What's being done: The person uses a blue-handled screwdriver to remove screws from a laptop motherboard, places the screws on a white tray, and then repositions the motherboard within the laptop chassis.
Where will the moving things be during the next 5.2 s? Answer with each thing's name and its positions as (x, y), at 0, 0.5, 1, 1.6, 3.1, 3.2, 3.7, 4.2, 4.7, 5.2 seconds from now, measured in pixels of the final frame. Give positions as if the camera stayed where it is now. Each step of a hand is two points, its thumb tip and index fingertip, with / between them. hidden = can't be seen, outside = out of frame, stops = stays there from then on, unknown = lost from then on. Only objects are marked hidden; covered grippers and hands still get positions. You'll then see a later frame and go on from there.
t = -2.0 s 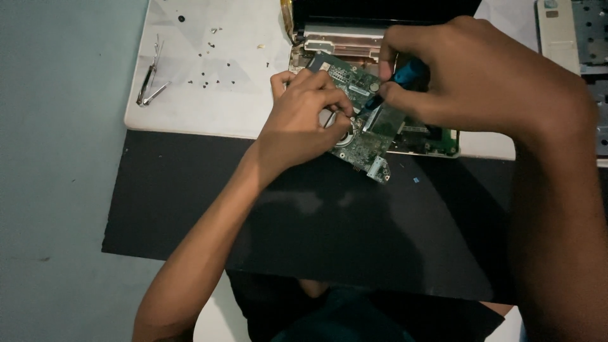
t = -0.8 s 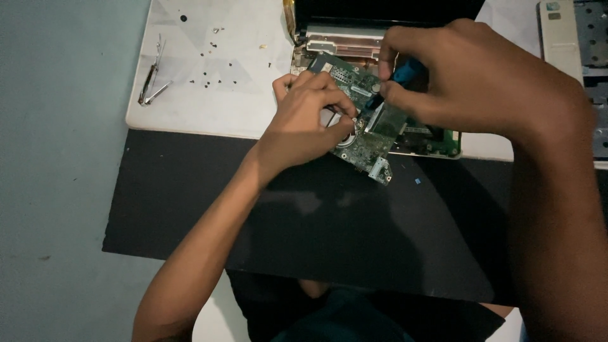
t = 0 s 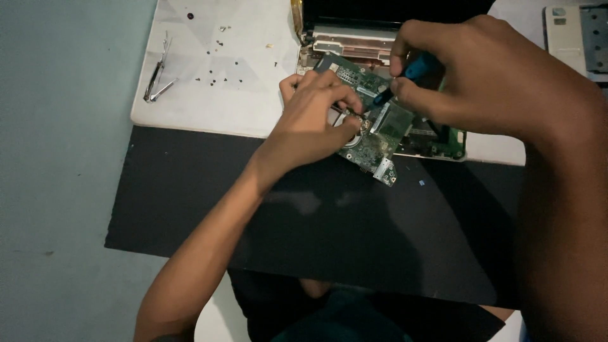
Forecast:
blue-handled screwdriver: (404, 77) (403, 82) (401, 83) (405, 76) (421, 68) (430, 62) (430, 67) (436, 62) (445, 18) (425, 95)
left hand: (357, 120)/(359, 117) (357, 121)/(357, 121) (363, 125)/(358, 121) (360, 121)/(359, 121) (359, 118)/(361, 122) (364, 121)/(359, 124) (374, 121)/(364, 111) (375, 98)/(361, 103) (339, 64)/(342, 68) (349, 76)/(358, 83)
right hand: (402, 91)/(398, 69) (397, 93)/(397, 76) (394, 95)/(397, 78) (399, 89)/(397, 68) (420, 80)/(413, 53) (427, 75)/(423, 52) (424, 73)/(422, 56) (435, 73)/(433, 49) (462, 14)/(449, 6) (434, 89)/(426, 93)

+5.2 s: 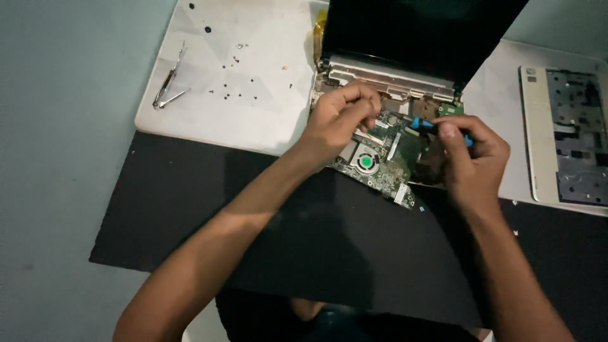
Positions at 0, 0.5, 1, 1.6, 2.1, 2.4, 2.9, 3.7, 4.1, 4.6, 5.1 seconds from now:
blue-handled screwdriver: (435, 129) (434, 130) (427, 129) (448, 132) (441, 136) (441, 137) (440, 139) (440, 138) (438, 142) (432, 147) (422, 139)
left hand: (371, 105)/(379, 113) (375, 110)/(381, 116) (387, 119)/(387, 120) (380, 120)/(383, 125) (381, 122)/(385, 127) (386, 126)/(387, 129) (387, 125)/(388, 129) (387, 128)/(386, 130) (387, 140)/(386, 136) (379, 151)/(375, 146) (376, 149)/(375, 150)
right hand: (445, 125)/(435, 127) (443, 126)/(435, 128) (429, 138)/(437, 127) (454, 131)/(456, 125) (448, 135)/(450, 129) (447, 138)/(450, 134) (447, 139)/(451, 134) (446, 136)/(449, 133) (439, 144)/(446, 135) (424, 150)/(435, 132) (412, 142)/(413, 126)

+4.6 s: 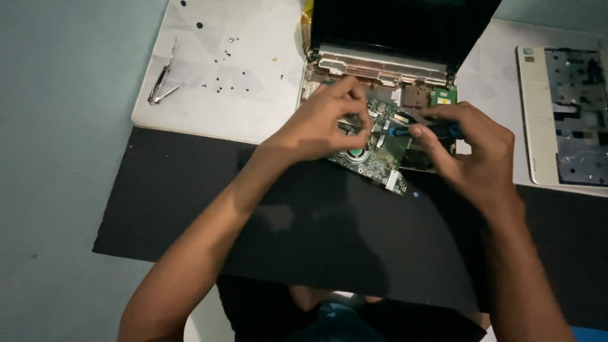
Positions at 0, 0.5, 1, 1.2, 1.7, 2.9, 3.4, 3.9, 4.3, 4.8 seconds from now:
blue-handled screwdriver: (421, 131) (410, 122) (399, 117) (390, 103) (385, 85) (388, 98) (394, 100) (399, 100) (392, 97) (392, 101)
left hand: (369, 138)/(366, 133) (368, 136)/(367, 138) (362, 132)/(362, 135) (357, 135)/(360, 134) (365, 128)/(366, 119) (378, 135)/(365, 127) (375, 130)/(377, 105) (379, 124)/(388, 96) (374, 126)/(371, 111) (375, 132)/(377, 107)
right hand: (413, 134)/(423, 115) (400, 127)/(401, 110) (384, 120)/(386, 95) (380, 114)/(379, 86) (378, 96)/(381, 71) (363, 108)/(386, 78) (384, 108)/(385, 85) (382, 98)/(391, 93) (387, 113)/(398, 89) (373, 101)/(403, 97)

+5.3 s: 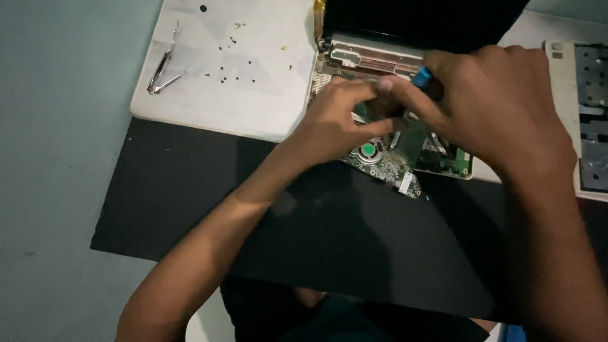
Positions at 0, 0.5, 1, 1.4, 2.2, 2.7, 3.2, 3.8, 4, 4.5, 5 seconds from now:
blue-handled screwdriver: (413, 90) (408, 94) (417, 95) (420, 94) (482, 60) (471, 68) (468, 61) (478, 60) (478, 63) (467, 73) (458, 80)
left hand: (401, 125)/(397, 110) (392, 130)/(396, 105) (396, 130)/(398, 112) (400, 131)/(404, 116) (425, 122)/(430, 113) (404, 190)/(412, 179) (395, 249)/(408, 231) outside/(436, 330) (298, 89)/(293, 94) (225, 42)/(222, 61) (244, 55)/(244, 55)
right hand: (393, 91)/(445, 92) (395, 102)/(413, 85) (394, 93)/(437, 94) (405, 105)/(418, 86) (459, 63)/(477, 48) (449, 69)/(466, 50) (451, 67)/(462, 47) (454, 62)/(458, 56) (456, 62)/(472, 47) (442, 75)/(459, 60) (433, 79)/(452, 62)

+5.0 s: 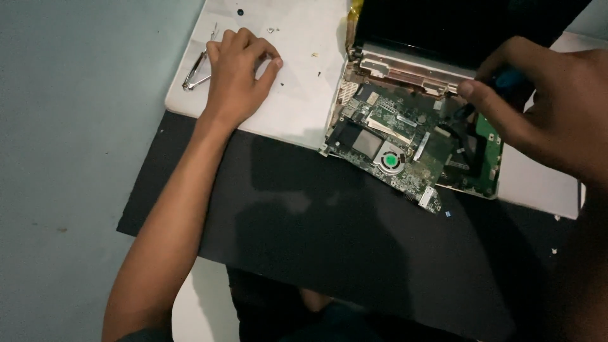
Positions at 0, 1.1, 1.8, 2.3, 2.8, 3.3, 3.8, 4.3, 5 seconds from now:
blue-handled screwdriver: (489, 95) (470, 77) (406, 80) (404, 83) (378, 90) (411, 96) (404, 102) (404, 100) (378, 84)
tiny screw: hidden (298, 56) (344, 80) (345, 81) (343, 82) (363, 102) (359, 121) hidden hidden
left hand: (277, 58)/(276, 57) (295, 54)/(303, 59) (338, 80)/(346, 87) (339, 78)/(347, 85) (338, 80)/(346, 86) (359, 102)/(361, 102) (355, 130)/(359, 119) (355, 133)/(358, 122) (362, 119)/(350, 115)
right hand: (463, 93)/(484, 77) (460, 87)/(466, 64) (414, 96)/(410, 71) (411, 101)/(405, 75) (400, 118)/(384, 92) (407, 109)/(408, 87) (400, 112)/(399, 96) (400, 113)/(399, 91) (359, 67)/(394, 70)

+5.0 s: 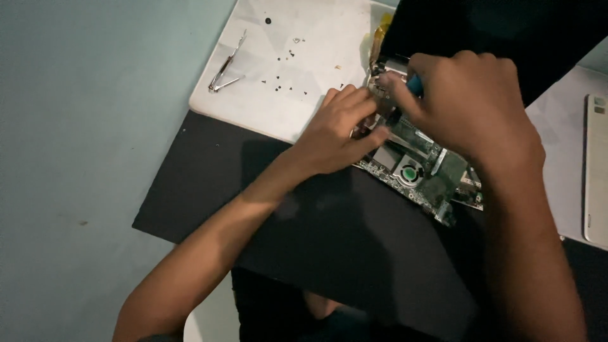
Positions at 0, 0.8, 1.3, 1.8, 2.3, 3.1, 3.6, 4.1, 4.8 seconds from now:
blue-handled screwdriver: (405, 99) (406, 92) (413, 98) (416, 92) (414, 96) (419, 92) (412, 92) (411, 93) (411, 100)
left hand: (389, 131)/(374, 127) (397, 127)/(399, 101) (403, 134)/(401, 113) (397, 128)/(399, 107) (393, 125)/(397, 113) (396, 129)/(392, 116) (391, 124)/(393, 110) (374, 130)/(377, 124) (371, 143)/(376, 134)
right hand: (388, 82)/(420, 86) (393, 88)/(428, 91) (387, 94)/(426, 85) (402, 98)/(423, 68) (405, 105)/(416, 86) (407, 87)/(431, 84) (398, 88)/(428, 84) (403, 98)/(414, 76) (396, 95)/(418, 75)

